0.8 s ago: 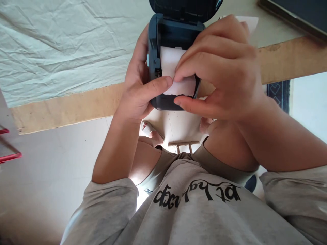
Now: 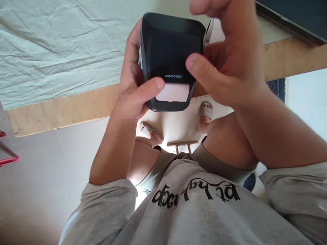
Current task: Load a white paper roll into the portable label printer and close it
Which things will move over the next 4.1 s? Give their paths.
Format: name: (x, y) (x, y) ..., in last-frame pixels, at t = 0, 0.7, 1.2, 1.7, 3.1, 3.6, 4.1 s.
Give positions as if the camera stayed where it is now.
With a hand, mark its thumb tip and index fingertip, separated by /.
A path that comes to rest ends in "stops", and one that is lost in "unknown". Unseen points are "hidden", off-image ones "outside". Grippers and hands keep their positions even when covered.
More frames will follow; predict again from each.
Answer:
white paper roll with narrow core: (173, 92) (172, 98) (165, 92) (173, 67) hidden (269, 12) (282, 7)
white paper roll with wide black core: (214, 31) (214, 31) (214, 31) (214, 31) (214, 31) (214, 31) (218, 43)
left hand: (161, 82)/(163, 31) (140, 46)/(172, 34) (130, 32)/(157, 57) (151, 48)/(166, 50) (149, 43)/(172, 49) (150, 42)/(173, 52) (151, 43)/(174, 48)
right hand: (193, 59)/(189, 12) (183, 82)/(184, 18) (175, 89)/(176, 25) unknown

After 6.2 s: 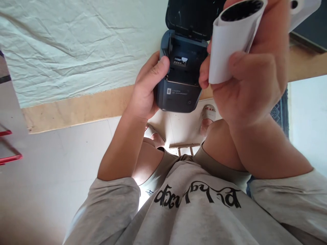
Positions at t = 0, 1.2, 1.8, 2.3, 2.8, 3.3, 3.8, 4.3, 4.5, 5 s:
dark portable label printer: (181, 65) (186, 69) (186, 73) (185, 71) (186, 68) (189, 72) (190, 69) (187, 61) stops
white paper roll with wide black core: (234, 41) (187, 84) (183, 94) (181, 92) (180, 91) (191, 79) (187, 84) (212, 53) (224, 39) (225, 45)
left hand: (170, 51)/(179, 60) (182, 89)/(181, 36) (183, 65)/(183, 55) (161, 47)/(185, 56) (162, 45)/(182, 52) (178, 71)/(187, 58) (180, 68)/(186, 62) (172, 56)/(180, 54) (174, 58)/(180, 53) (173, 60)/(179, 53)

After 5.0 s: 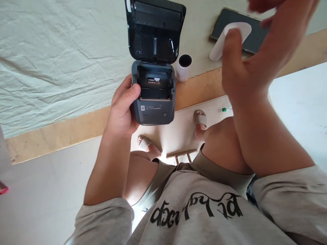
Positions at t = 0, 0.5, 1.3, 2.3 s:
dark portable label printer: (153, 83) (153, 82) (154, 86) (156, 95)
white paper roll with narrow core: (224, 41) (228, 42) (158, 85) (161, 114)
left hand: (139, 85)/(149, 77) (138, 84)/(149, 77) (137, 84)/(149, 80) (154, 110)/(149, 73)
right hand: (228, 37)/(232, 16) (222, 58)/(231, 29) (170, 85)/(160, 84) (177, 88)/(173, 55)

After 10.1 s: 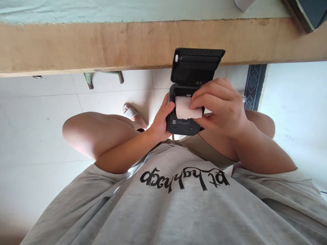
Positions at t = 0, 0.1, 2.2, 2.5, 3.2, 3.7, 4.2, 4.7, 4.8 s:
dark portable label printer: (185, 101) (185, 101) hidden (185, 109) (184, 109) (175, 111) (171, 110) (175, 111) (175, 110)
white paper roll with narrow core: (244, 5) (244, 5) (244, 5) (244, 5) (244, 5) (244, 5) (244, 5) outside (273, 2)
white paper roll with wide black core: (188, 108) (186, 110) hidden (186, 114) (239, 89) outside (181, 13) stops
right hand: (195, 108)/(193, 108) (187, 122)/(190, 111) (204, 96)/(201, 95) (199, 102)/(195, 106) (254, 89)/(227, 78) (185, 1)/outside outside (265, 3)/outside (262, 17)/outside

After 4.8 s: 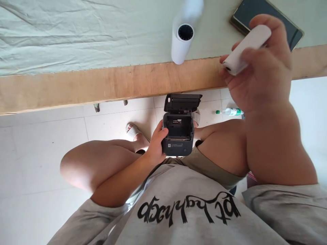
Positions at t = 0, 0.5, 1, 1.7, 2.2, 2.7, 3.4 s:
dark portable label printer: (179, 129) (181, 125) (182, 125) (182, 130) (181, 132) (184, 131) (187, 131)
white paper roll with narrow core: (247, 50) (186, 120) (183, 128) (184, 142) (181, 145) (184, 142) (189, 130)
left hand: (169, 126)/(172, 122) (174, 126)/(172, 117) (175, 129)/(173, 116) (182, 137)/(172, 114) (176, 131)/(175, 121) (171, 119)/(178, 121) (180, 125)/(181, 123)
right hand: (241, 55)/(248, 22) (191, 123)/(190, 119) (184, 136)/(187, 133) (214, 103)/(209, 100) (180, 134)/(178, 112) (186, 138)/(178, 113) (202, 115)/(193, 119)

